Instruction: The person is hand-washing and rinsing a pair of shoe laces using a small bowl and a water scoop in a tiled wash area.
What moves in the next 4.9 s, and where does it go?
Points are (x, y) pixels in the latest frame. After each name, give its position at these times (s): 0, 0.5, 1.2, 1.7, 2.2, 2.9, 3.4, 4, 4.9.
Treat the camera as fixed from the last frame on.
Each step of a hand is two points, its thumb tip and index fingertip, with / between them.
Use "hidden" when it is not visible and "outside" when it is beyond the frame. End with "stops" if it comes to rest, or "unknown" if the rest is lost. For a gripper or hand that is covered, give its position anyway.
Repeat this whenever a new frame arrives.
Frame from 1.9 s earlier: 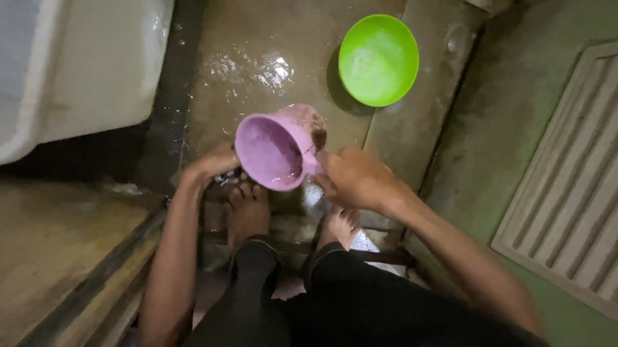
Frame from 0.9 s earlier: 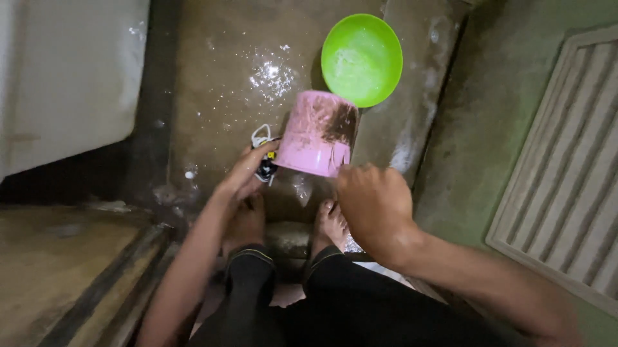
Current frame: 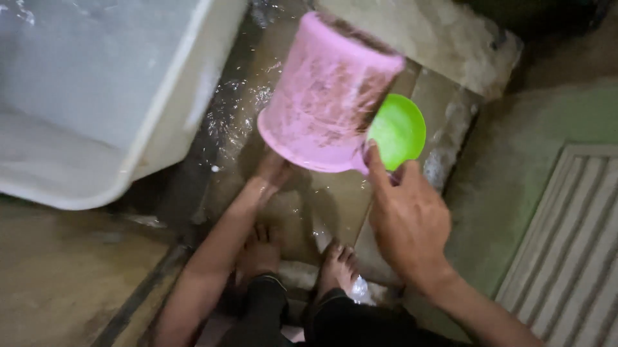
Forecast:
pink water scoop: (328, 94) outside outside (315, 118) (316, 189) (321, 189) stops
bundle of black, white and yellow shoelaces: (280, 159) (269, 133) (263, 119) (240, 132) (331, 197) hidden hidden hidden hidden
left hand: (310, 154)/(307, 148) (274, 119)/(280, 119) (248, 105)/(259, 100) (250, 144)/(250, 122) (330, 211)/(333, 184) (337, 187)/(325, 197) (329, 180)/(324, 181) (335, 169)/(323, 167) (317, 183)/(318, 183)
right hand: (386, 188)/(372, 148) outside outside (378, 176)/(377, 205) (347, 230)/(347, 243) (304, 184)/(305, 188) (304, 203)/(310, 208) (314, 185)/(314, 189) (321, 198)/(327, 200)

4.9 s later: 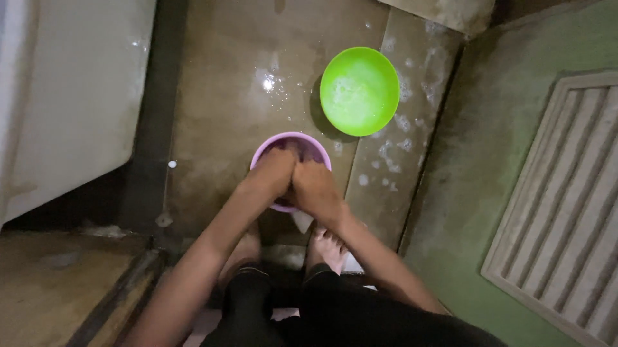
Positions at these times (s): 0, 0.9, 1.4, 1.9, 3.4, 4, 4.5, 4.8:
bundle of black, white and yellow shoelaces: hidden (290, 185) (290, 174) (275, 152) (288, 120) (302, 130) (278, 121) (274, 118)
left hand: (286, 162)/(288, 162) (242, 115)/(255, 119) (242, 116)/(297, 117) (229, 108)/(287, 90) (260, 92)/(299, 85) (278, 113)/(318, 102) (266, 87)/(306, 64) (253, 79)/(286, 46)
right hand: (290, 180)/(298, 180) (304, 199)/(288, 178) (287, 190)/(281, 163) (290, 170)/(284, 141) (290, 118)/(299, 81) (314, 84)/(295, 116) (295, 93)/(286, 68) (269, 152)/(255, 84)

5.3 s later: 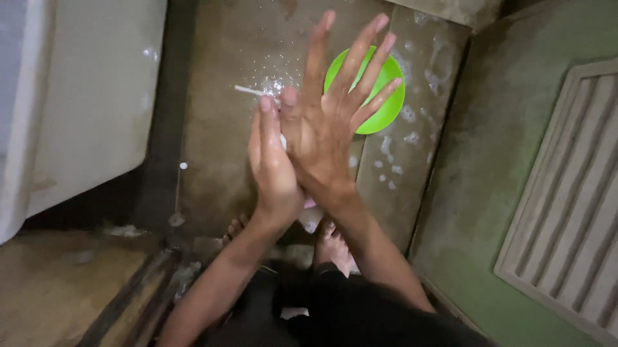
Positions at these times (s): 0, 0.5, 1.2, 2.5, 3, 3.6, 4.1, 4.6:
pink water scoop: (308, 201) (308, 201) (308, 201) (439, 121) (423, 74) (425, 58) outside outside
lime green plastic bowl: (365, 90) (365, 90) (365, 90) (363, 87) (357, 87) (345, 81) (326, 43) outside
bundle of black, white and yellow shoelaces: (280, 130) (281, 137) (202, 101) (315, 84) (315, 85) (319, 58) outside outside
left hand: (265, 102)/(295, 94) (291, 105)/(286, 129) (212, 72)/(212, 90) (333, 87)/(318, 96) (328, 88)/(321, 95) (325, 71)/(309, 79) (301, 16)/(298, 25) outside
right hand: (283, 94)/(326, 19) (358, 98)/(317, 50) (323, 172)/(337, 176) (426, 189)/(431, 203) (414, 131)/(422, 137) (399, 126)/(415, 113) (409, 68)/(426, 65) outside

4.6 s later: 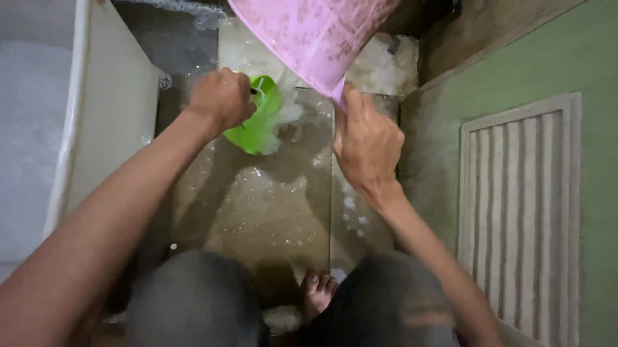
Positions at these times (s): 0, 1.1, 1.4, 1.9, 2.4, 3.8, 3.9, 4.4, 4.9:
pink water scoop: (311, 34) outside (90, 123) outside (156, 9) (304, 76) (303, 75) (290, 74) (305, 95)
lime green plastic bowl: (254, 116) (241, 129) (247, 125) (257, 120) (242, 127) (257, 112) (255, 114) (246, 123) (218, 130)
bundle of black, white and yellow shoelaces: (254, 91) (329, 92) (349, 92) (275, 113) (204, 133) (227, 97) (227, 97) (219, 105) (229, 102)
left hand: (241, 103)/(237, 100) (203, 89)/(206, 85) (175, 120)/(181, 120) (263, 103)/(271, 108) (237, 99)/(232, 79) (238, 97)/(230, 91) (239, 105)/(231, 101) (225, 106)/(219, 103) (215, 100)/(212, 99)
right hand: (338, 105)/(344, 94) (34, 78)/outside (49, 147)/(67, 150) outside (95, 93)/(144, 121) (331, 127)/(339, 113) (328, 128)/(335, 110) (317, 127)/(321, 107) (333, 137)/(337, 120)

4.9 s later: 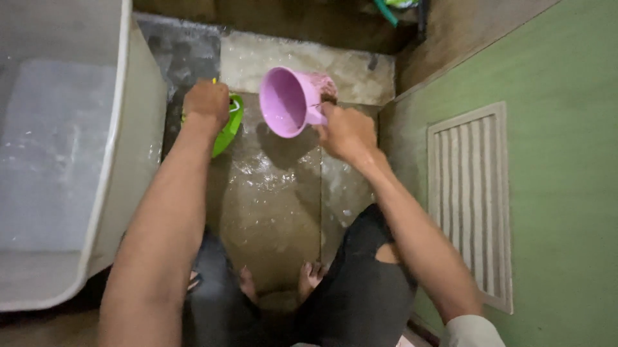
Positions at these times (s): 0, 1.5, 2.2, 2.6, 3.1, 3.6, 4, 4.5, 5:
pink water scoop: (295, 100) (361, 39) (361, 42) outside (69, 140) stops
lime green plastic bowl: (224, 125) (238, 43) (226, 47) (265, 116) (302, 92) (296, 68) (343, 50) (335, 123) (345, 43)
bundle of black, white and yellow shoelaces: (232, 104) (212, 42) (175, 60) (225, 84) (245, 79) (238, 81) (227, 66) (257, 71) (262, 66)
left hand: (220, 102)/(217, 101) (205, 60)/(199, 34) (183, 66)/(171, 52) (229, 96)/(222, 88) (244, 86)/(234, 68) (251, 74)/(246, 66) (243, 63)/(235, 69) (273, 78)/(257, 83) (275, 74)/(265, 88)
right hand: (319, 130)/(321, 118) (355, 122)/(365, 87) (354, 105)/(360, 88) (274, 60)/(290, 34) (8, 70)/(13, 36) (309, 69)/(324, 65) (368, 76)/(366, 21) (358, 112)/(358, 84) (375, 49)/(372, 46)

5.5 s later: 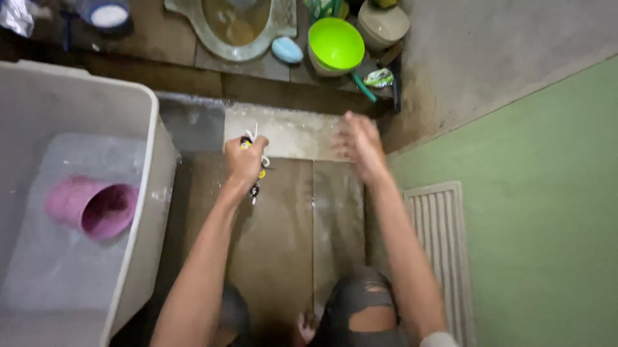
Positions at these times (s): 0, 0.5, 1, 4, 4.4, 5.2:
bundle of black, white and yellow shoelaces: (254, 156) (452, 277) hidden hidden hidden hidden
left hand: (266, 140)/(263, 154) (390, 202)/(393, 228) unknown
right hand: (348, 113)/(344, 119) (532, 216)/(478, 185) unknown

